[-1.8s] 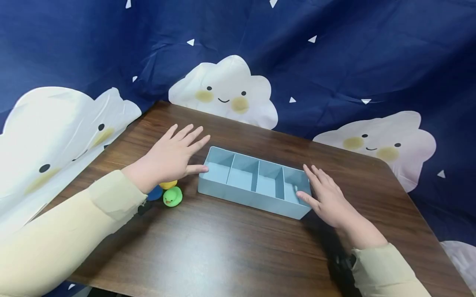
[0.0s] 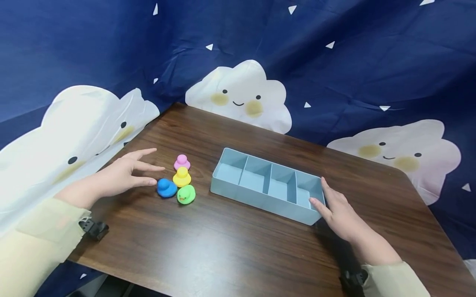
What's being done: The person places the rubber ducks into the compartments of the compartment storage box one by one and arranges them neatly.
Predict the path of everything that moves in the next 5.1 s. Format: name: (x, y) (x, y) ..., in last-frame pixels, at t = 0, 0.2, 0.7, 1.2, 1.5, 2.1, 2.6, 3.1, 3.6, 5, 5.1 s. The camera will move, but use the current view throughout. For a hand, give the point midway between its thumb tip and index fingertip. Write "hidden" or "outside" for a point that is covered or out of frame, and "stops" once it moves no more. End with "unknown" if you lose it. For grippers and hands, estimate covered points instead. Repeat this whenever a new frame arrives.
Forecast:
blue rubber duck: (167, 188) (167, 188) (167, 188) (167, 188) (169, 184) (177, 176) (189, 168) (210, 161) (226, 158) (231, 169) (230, 169)
left hand: (166, 177) (169, 182) (170, 184) (171, 185) (171, 181) (177, 175) (191, 167) (212, 160) (229, 158) (238, 166) (238, 166)

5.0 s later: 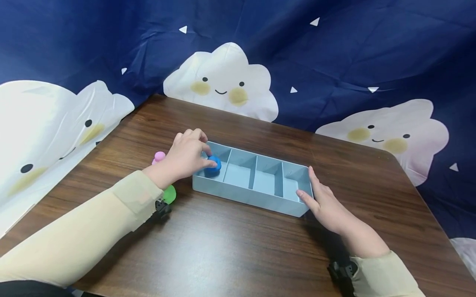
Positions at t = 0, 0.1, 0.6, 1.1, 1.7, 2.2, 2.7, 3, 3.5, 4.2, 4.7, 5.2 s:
left hand: (220, 162) (220, 162) (220, 163) (220, 168) (220, 171) (209, 154) (176, 156) (169, 157) stops

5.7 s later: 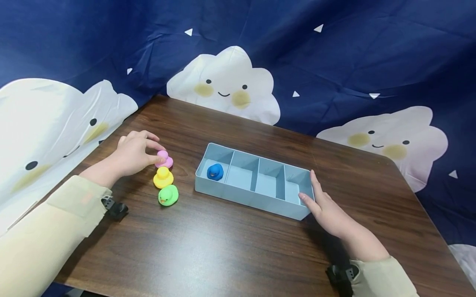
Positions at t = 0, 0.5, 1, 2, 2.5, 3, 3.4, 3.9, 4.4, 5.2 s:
pink rubber duck: (164, 159) (165, 158) (170, 159) (174, 160) (183, 160) (191, 159) (196, 157) (209, 157) (225, 160) (246, 171)
left hand: (170, 156) (171, 154) (175, 155) (180, 156) (189, 157) (197, 155) (203, 152) (216, 154) (232, 158) (253, 168)

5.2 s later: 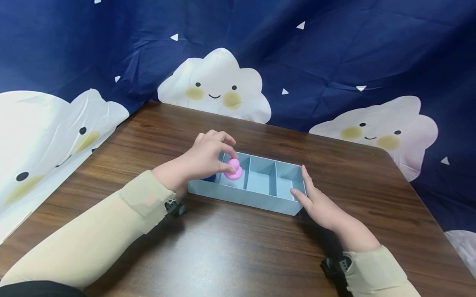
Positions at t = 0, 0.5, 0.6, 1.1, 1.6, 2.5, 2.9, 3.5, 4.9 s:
pink rubber duck: (234, 169) (234, 170) (234, 170) (235, 170) (237, 174) (235, 177) stops
left hand: (242, 166) (242, 167) (242, 167) (243, 168) (245, 172) (243, 177) stops

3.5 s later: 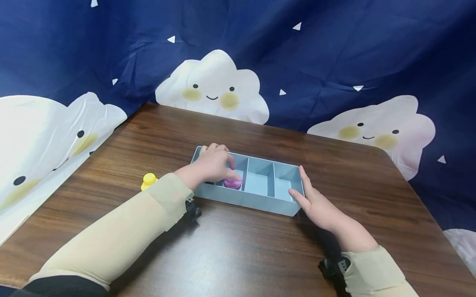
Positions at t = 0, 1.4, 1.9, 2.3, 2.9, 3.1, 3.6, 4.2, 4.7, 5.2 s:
left hand: (242, 176) (240, 176) (240, 176) (239, 175) (242, 169) (237, 158) (193, 152) (157, 171) (157, 178) (156, 176)

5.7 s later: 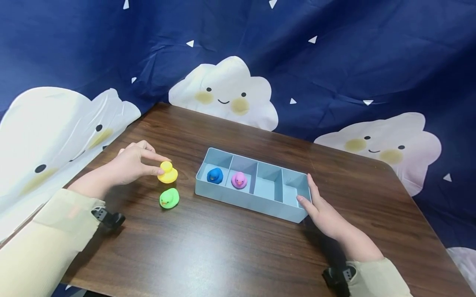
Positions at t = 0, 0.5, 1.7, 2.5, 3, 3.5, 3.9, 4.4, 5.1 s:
yellow rubber duck: (167, 172) (184, 167) (217, 164) (232, 171) (239, 173) (243, 174) (246, 175) (247, 177) (247, 179)
left hand: (172, 167) (189, 163) (221, 159) (237, 167) (243, 168) (248, 169) (250, 171) (252, 173) (252, 175)

